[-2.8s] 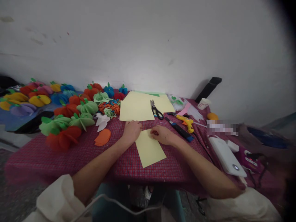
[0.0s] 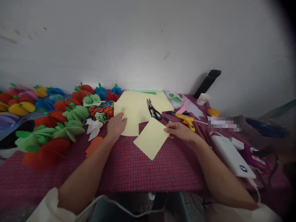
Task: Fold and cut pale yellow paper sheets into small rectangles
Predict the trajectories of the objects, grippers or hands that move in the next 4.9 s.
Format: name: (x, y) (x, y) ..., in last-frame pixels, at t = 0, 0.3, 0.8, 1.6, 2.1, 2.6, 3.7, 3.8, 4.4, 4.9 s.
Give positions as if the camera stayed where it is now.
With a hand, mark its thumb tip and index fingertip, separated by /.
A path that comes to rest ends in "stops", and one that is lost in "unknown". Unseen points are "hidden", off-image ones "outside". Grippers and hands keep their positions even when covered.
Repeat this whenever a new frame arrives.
pale yellow paper sheet: (152, 138) (154, 141) (153, 128) (156, 137) (155, 137) (152, 146) (150, 151) (149, 151) (153, 145) (153, 147)
left hand: (126, 119)/(124, 117) (141, 120)/(140, 117) (148, 128)/(150, 130) (146, 131)/(149, 131) (144, 133)/(147, 133) (152, 134)/(148, 141) (152, 138)/(146, 144) (152, 138)/(146, 145) (151, 135)/(147, 142) (151, 136)/(147, 143)
right hand: (165, 130)/(165, 133) (168, 129)/(168, 133) (160, 131)/(157, 133) (164, 130)/(162, 130) (164, 132)/(161, 131) (163, 139)/(158, 141) (155, 139)/(154, 142) (155, 139)/(156, 144) (157, 134)/(159, 138) (156, 135)/(156, 140)

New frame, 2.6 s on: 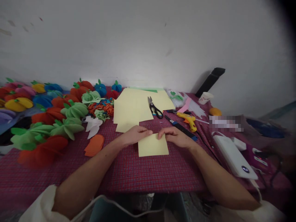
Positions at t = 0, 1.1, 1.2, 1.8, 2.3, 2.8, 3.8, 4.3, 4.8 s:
pale yellow paper sheet: (153, 146) (150, 150) (150, 151) (154, 144) (154, 146) (153, 149) (152, 151) (159, 132) (152, 122)
left hand: (153, 133)/(149, 140) (153, 137)/(147, 143) (153, 138)/(147, 144) (152, 134)/(148, 141) (152, 135)/(148, 142) (155, 137)/(148, 144) (155, 138)/(150, 145) (140, 118)/(141, 126) (147, 125)/(148, 125)
right hand: (164, 139)/(159, 140) (156, 138)/(155, 141) (156, 138)/(157, 143) (158, 133)/(160, 137) (158, 135)/(157, 139) (156, 136)/(158, 142) (156, 139)/(158, 145) (165, 126)/(164, 129) (171, 117)/(161, 125)

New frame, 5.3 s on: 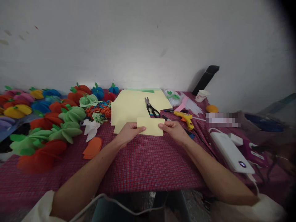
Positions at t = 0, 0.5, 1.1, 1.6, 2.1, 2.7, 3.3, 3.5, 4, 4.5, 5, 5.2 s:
pale yellow paper sheet: (150, 126) (151, 127) (149, 130) (151, 126) (156, 116) (154, 118) (154, 120) (153, 120) (153, 121) (151, 126) stops
left hand: (146, 128)/(148, 126) (146, 130)/(148, 128) (147, 127)/(146, 128) (148, 127)/(149, 123) (148, 124)/(149, 123) (158, 123)/(158, 125) (153, 123)/(155, 121) (147, 121)/(151, 119) (131, 117)/(139, 116) (151, 125)/(151, 121) (151, 126)/(150, 122) (152, 127)/(151, 124)
right hand: (160, 126)/(158, 128) (160, 125)/(158, 128) (158, 128)/(157, 132) (160, 124)/(157, 128) (167, 118)/(162, 119) (165, 120)/(162, 123) (165, 121)/(163, 127) (164, 121)/(162, 126) (165, 120)/(162, 126) (162, 124)/(158, 127) (159, 129)/(153, 127) (156, 138)/(153, 137)

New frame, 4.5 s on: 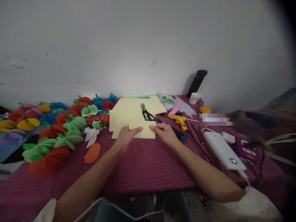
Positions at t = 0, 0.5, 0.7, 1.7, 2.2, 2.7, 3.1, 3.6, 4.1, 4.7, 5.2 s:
pale yellow paper sheet: (142, 129) (142, 130) (143, 131) (135, 135) (113, 146) (119, 143) (105, 147) (92, 151) (104, 156) (108, 168) (111, 167)
left hand: (142, 128)/(143, 125) (142, 129)/(142, 126) (143, 130)/(144, 128) (136, 142)/(135, 146) (118, 154)/(120, 148) (103, 154)/(104, 160) (114, 157)/(120, 157) (103, 158)/(108, 162) (106, 164)/(110, 173) (106, 162)/(111, 159) (109, 162)/(114, 160)
right hand: (152, 127)/(149, 130) (149, 131)/(145, 130) (147, 140)/(146, 139) (146, 142)/(149, 146) (128, 154)/(128, 155) (131, 149)/(133, 154) (115, 157)/(116, 160) (124, 152)/(125, 155) (122, 148)/(125, 153) (125, 156)/(128, 161) (129, 154)/(129, 156)

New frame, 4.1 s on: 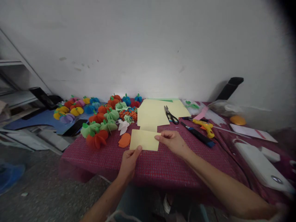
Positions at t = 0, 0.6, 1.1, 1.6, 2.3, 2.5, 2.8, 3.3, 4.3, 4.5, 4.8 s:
pale yellow paper sheet: (145, 140) (148, 149) (151, 149) (156, 148) (153, 141) (152, 142) (148, 141) (164, 153) (166, 150) stops
left hand: (141, 148)/(143, 157) (142, 146)/(144, 145) (145, 147)/(147, 147) (149, 148)/(150, 150) (156, 153)/(155, 150) (156, 153)/(154, 149) (153, 151)/(151, 148) (139, 151)/(139, 155) (167, 152)/(172, 145) (168, 155)/(173, 145) (152, 142)/(155, 138)
right hand: (157, 137)/(158, 142) (160, 144)/(160, 150) (163, 143)/(161, 146) (165, 139)/(164, 143) (157, 151)/(154, 153) (158, 152)/(158, 156) (167, 146)/(165, 147) (173, 150)/(174, 153) (174, 165)/(167, 158) (177, 178)/(169, 163) (189, 166)/(179, 159)

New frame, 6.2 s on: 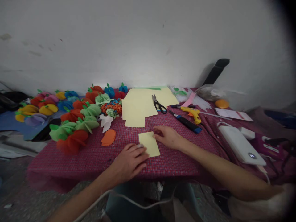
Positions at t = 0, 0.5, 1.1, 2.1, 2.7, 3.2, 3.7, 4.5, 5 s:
black and blue utility knife: (186, 122) (186, 122) (186, 122) (186, 122) (186, 122) (186, 122) (186, 122) (184, 152) (182, 173)
left hand: (144, 163)/(150, 156) (144, 165)/(149, 157) (134, 165)/(143, 159) (146, 164)/(152, 157) (153, 157)/(157, 149) (157, 150)/(160, 136) (153, 142)/(155, 129) (146, 156)/(154, 142) (143, 160)/(153, 145)
right hand: (155, 136)/(153, 130) (148, 141)/(149, 135) (154, 159)/(152, 152) (169, 154)/(158, 152) (166, 162)/(156, 157) (164, 163)/(157, 157) (172, 160)/(164, 153) (191, 158)/(179, 143) (194, 181)/(175, 164)

